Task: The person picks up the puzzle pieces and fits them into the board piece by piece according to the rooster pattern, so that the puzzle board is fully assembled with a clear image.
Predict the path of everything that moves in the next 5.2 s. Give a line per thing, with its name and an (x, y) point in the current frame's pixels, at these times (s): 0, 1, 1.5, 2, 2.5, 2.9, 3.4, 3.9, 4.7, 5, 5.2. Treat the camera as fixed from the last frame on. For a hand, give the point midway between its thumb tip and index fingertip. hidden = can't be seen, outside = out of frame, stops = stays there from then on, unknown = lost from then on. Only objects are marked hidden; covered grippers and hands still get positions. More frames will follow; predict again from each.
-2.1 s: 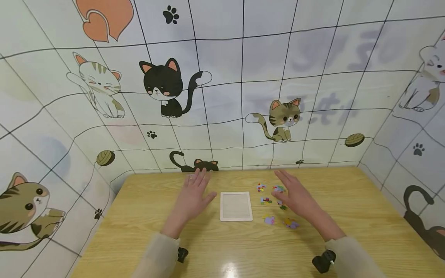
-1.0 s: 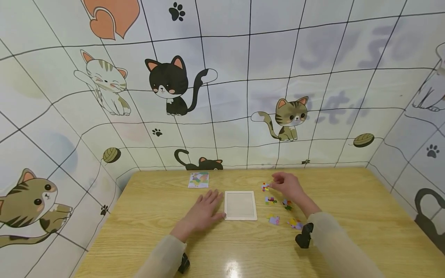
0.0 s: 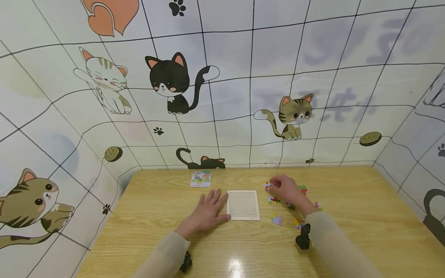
puzzle piece with yellow and purple pattern: (268, 186) (268, 186) (269, 186) (267, 186) (257, 185) (243, 192) (237, 197) stops
right hand: (271, 186) (271, 187) (271, 188) (272, 184) (262, 183) (247, 190) (241, 195) (239, 194) stops

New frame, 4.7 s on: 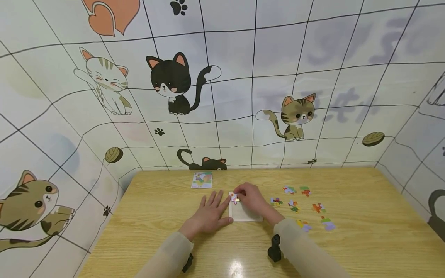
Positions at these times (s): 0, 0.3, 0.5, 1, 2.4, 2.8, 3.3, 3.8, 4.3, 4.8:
right hand: (238, 195) (239, 195) (239, 196) (238, 200) (237, 200) (253, 188) (291, 185) (291, 188) (291, 190) (291, 185)

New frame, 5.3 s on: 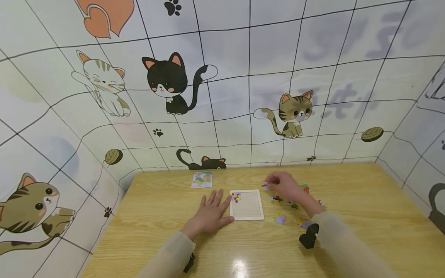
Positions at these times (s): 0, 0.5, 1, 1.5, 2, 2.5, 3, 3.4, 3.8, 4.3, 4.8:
light blue puzzle piece: (268, 185) (248, 192) (244, 193) stops
right hand: (269, 185) (251, 191) (246, 194) (245, 194) (245, 195) (244, 198) (244, 197) (252, 193) (294, 182) (306, 186) (306, 187)

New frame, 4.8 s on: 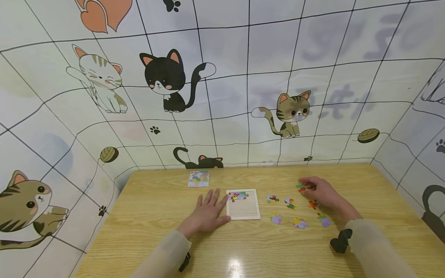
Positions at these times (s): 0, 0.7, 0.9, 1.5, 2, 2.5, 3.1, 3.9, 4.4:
green and red corner puzzle piece: (301, 188) (302, 187) (303, 187) (300, 189) (273, 189) (251, 194) stops
right hand: (302, 187) (302, 189) (303, 188) (301, 188) (276, 187) (255, 191) (253, 193) stops

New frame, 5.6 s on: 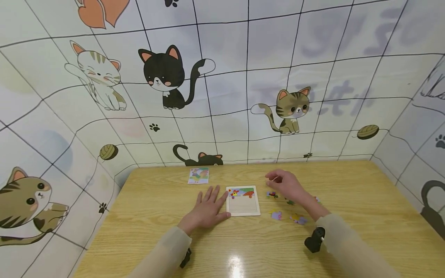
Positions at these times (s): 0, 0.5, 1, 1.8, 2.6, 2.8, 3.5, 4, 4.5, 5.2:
puzzle piece with dark red and blue pattern: (272, 195) (272, 195) (272, 194) (271, 192) (246, 193) (240, 195) (234, 198) stops
right hand: (269, 181) (275, 190) (274, 194) (272, 194) (248, 193) (242, 195) (236, 198) stops

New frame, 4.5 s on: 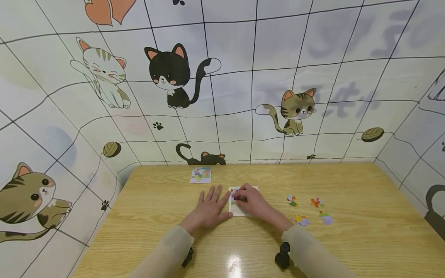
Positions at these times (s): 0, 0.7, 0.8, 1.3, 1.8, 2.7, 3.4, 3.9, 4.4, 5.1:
puzzle piece with green, orange and blue pattern: (292, 200) (292, 200) (292, 200) (292, 200) (292, 200) (292, 199) (292, 196) (282, 190) (257, 194) (245, 197)
right hand: (237, 200) (237, 201) (237, 201) (254, 198) (288, 195) (294, 200) (292, 196) (282, 189) (257, 192) (247, 196)

